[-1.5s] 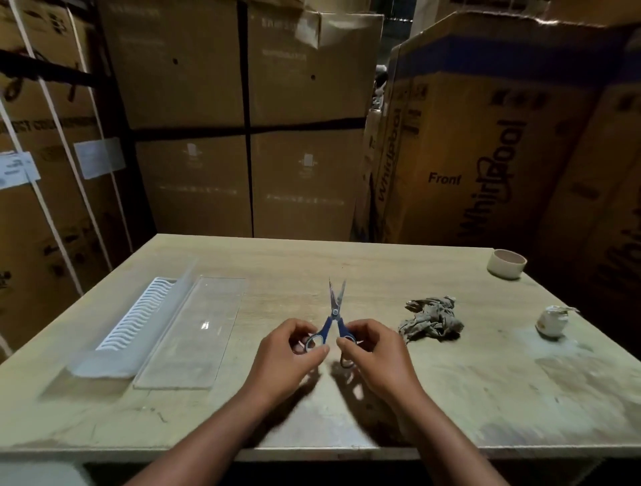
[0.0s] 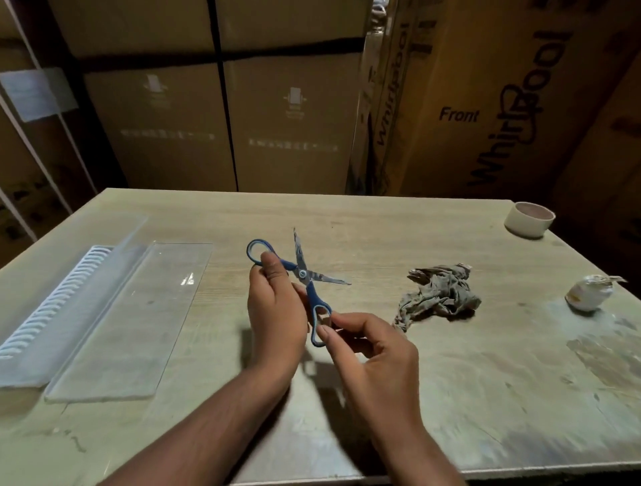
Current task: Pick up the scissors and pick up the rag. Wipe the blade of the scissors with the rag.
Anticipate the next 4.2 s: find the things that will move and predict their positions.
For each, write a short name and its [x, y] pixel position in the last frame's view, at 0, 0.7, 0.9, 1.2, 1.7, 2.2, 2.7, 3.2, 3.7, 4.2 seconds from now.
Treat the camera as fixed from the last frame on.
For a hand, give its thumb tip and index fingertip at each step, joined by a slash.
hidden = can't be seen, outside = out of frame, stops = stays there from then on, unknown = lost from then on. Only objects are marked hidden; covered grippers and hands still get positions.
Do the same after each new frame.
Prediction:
blue-handled scissors: [302, 274] [303, 267] [308, 270] [317, 272] [325, 274] [324, 275] [320, 270] [308, 260] [307, 257] [313, 265]
crumpled grey rag: [441, 294] [441, 294] [441, 294] [441, 294] [441, 294] [441, 294] [428, 296] [396, 301] [373, 311] [380, 313]
left hand: [264, 250]/[290, 276] [288, 248]/[298, 262] [294, 253]/[298, 263] [304, 258]/[294, 259] [303, 257]/[289, 235] [305, 255]/[301, 239] [304, 247]/[301, 232] [292, 236]/[290, 219] [290, 235]/[290, 215] [300, 242]/[299, 218]
right hand: [325, 334]/[328, 322] [312, 325]/[311, 334] [317, 323]/[313, 330] [319, 329]/[310, 323] [328, 333]/[319, 330] [329, 329]/[313, 321] [441, 318]/[425, 283] [368, 267]/[385, 266] [359, 279]/[348, 258] [358, 276]/[358, 268]

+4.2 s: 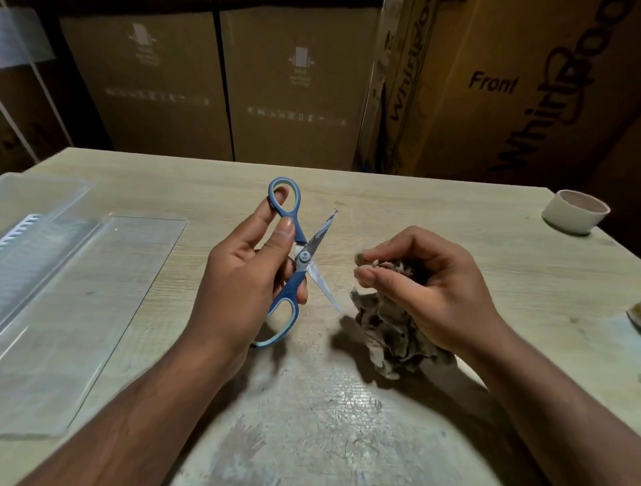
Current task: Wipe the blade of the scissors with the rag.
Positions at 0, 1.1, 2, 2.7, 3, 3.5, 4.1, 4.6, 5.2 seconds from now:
blue-handled scissors: [303, 258] [318, 277] [323, 274] [321, 283] [317, 288] [315, 286] [318, 291] stops
crumpled grey rag: [393, 326] [361, 332] [360, 333] [355, 337] [345, 340] [343, 340] [348, 338] [347, 340] [342, 340]
left hand: [287, 224]/[289, 189] [306, 243]/[300, 202] [308, 241]/[307, 204] [305, 249]/[322, 246] [308, 249]/[325, 237] [305, 252]/[317, 228] [315, 256]/[323, 228] [314, 256]/[323, 234] [313, 258]/[325, 238]
right hand: [367, 276]/[368, 265] [342, 298]/[336, 278] [344, 282]/[340, 268] [348, 298]/[325, 286] [344, 300]/[320, 286] [343, 300]/[321, 287] [344, 299]/[326, 282] [343, 304]/[321, 290] [342, 302]/[323, 287]

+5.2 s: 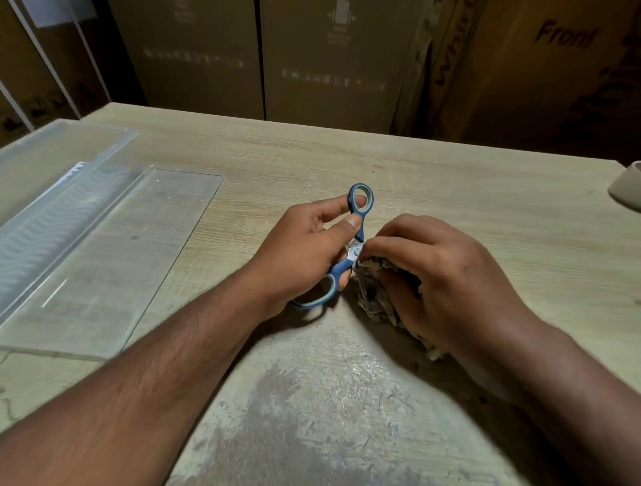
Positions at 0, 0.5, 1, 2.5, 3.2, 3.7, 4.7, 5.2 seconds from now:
blue-handled scissors: [356, 252] [350, 247] [353, 244] [354, 250] [354, 251] [346, 242] [348, 237] [359, 249]
crumpled grey rag: [381, 299] [382, 304] [410, 289] [383, 293] [388, 295] [392, 294] [404, 303] [411, 314]
left hand: [354, 215]/[367, 195] [344, 212]/[356, 191] [354, 210]/[365, 194] [351, 218]/[364, 195] [351, 222]/[362, 201] [345, 211]/[353, 186] [343, 208]/[352, 185] [357, 217]/[368, 195]
right hand: [383, 261]/[364, 244] [385, 270]/[358, 255] [407, 240]/[395, 230] [380, 259]/[358, 241] [384, 268]/[363, 246] [373, 276]/[357, 263] [380, 288]/[365, 279] [383, 265]/[372, 238]

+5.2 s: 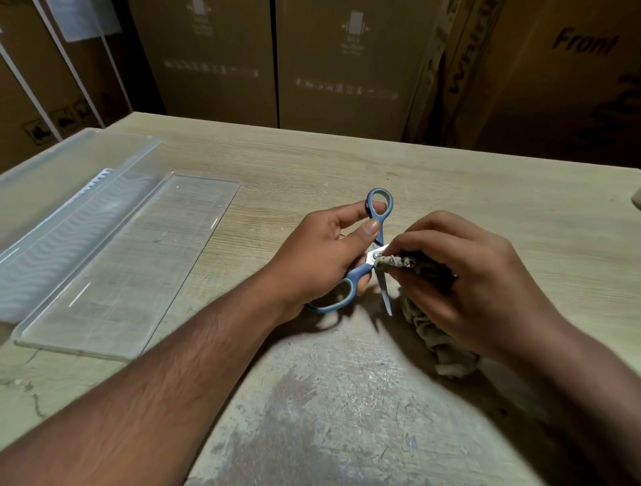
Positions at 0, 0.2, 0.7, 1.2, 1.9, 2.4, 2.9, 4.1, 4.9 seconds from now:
blue-handled scissors: [375, 256] [367, 246] [375, 256] [374, 252] [381, 243] [376, 235] [378, 230] [385, 224] [384, 230]
crumpled grey rag: [429, 323] [424, 327] [426, 320] [415, 329] [417, 323] [412, 315] [412, 319] [422, 318] [411, 329]
left hand: [373, 224]/[384, 202] [363, 217]/[374, 198] [377, 218]/[387, 194] [383, 220]/[394, 190] [378, 212]/[384, 179] [369, 197]/[374, 161] [369, 194]/[369, 153] [368, 194]/[365, 149] [373, 197]/[374, 154]
right hand: [400, 272]/[389, 245] [395, 284]/[376, 264] [400, 260]/[394, 237] [387, 273]/[379, 247] [390, 262]/[388, 241] [387, 253]/[393, 244] [396, 255]/[391, 229] [398, 244]/[399, 228] [395, 256]/[393, 229]

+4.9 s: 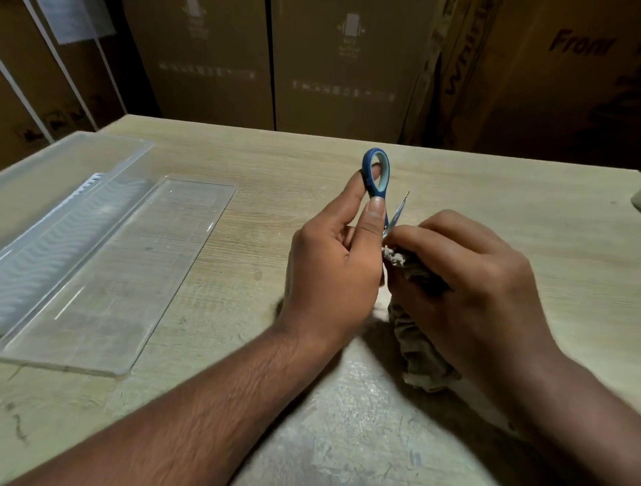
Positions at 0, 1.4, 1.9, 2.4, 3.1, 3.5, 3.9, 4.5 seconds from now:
blue-handled scissors: [385, 236] [379, 237] [381, 236] [385, 244] [378, 255] [358, 245] [371, 259] [353, 244]
crumpled grey rag: [414, 339] [411, 339] [428, 326] [420, 330] [423, 336] [426, 351] [430, 337] [427, 352]
left hand: [372, 202]/[374, 158] [367, 201]/[365, 159] [364, 192]/[371, 163] [377, 198]/[383, 193] [368, 215]/[371, 217] [348, 205]/[356, 204] [364, 220]/[370, 225] [342, 207]/[349, 217]
right hand: [396, 263]/[393, 235] [393, 268]/[389, 238] [415, 254]/[412, 233] [404, 268]/[402, 244] [407, 270]/[388, 253] [403, 300]/[376, 290] [403, 270]/[395, 250] [394, 294]/[374, 286]

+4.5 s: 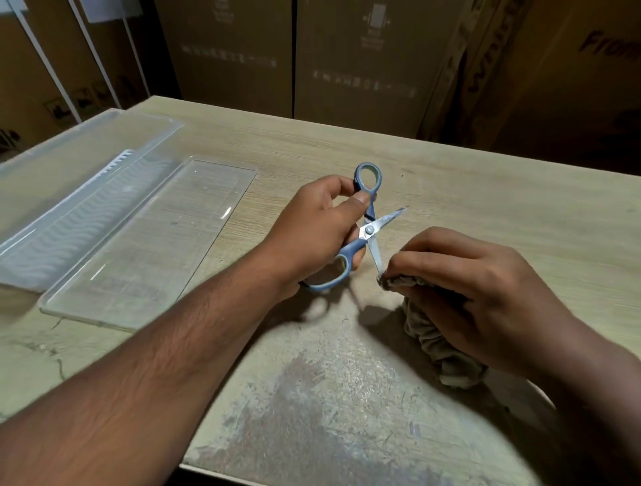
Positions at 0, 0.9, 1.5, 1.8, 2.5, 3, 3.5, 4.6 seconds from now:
blue-handled scissors: [369, 230] [386, 238] [402, 252] [398, 247] [399, 246] [401, 244] [399, 250] [396, 247]
crumpled grey rag: [434, 334] [441, 313] [440, 320] [435, 321] [436, 317] [435, 316] [442, 311] [454, 303]
left hand: [360, 195]/[367, 205] [381, 196]/[386, 201] [401, 210]/[404, 212] [394, 204]/[395, 205] [395, 205]/[395, 206] [397, 200]/[395, 205] [398, 205]/[396, 210] [397, 204]/[399, 209]
right hand: [406, 278]/[387, 269] [422, 250]/[421, 232] [419, 241]/[427, 237] [415, 248]/[424, 239] [419, 242]/[428, 238] [417, 245]/[424, 241] [427, 239]/[431, 237] [443, 223]/[456, 226]

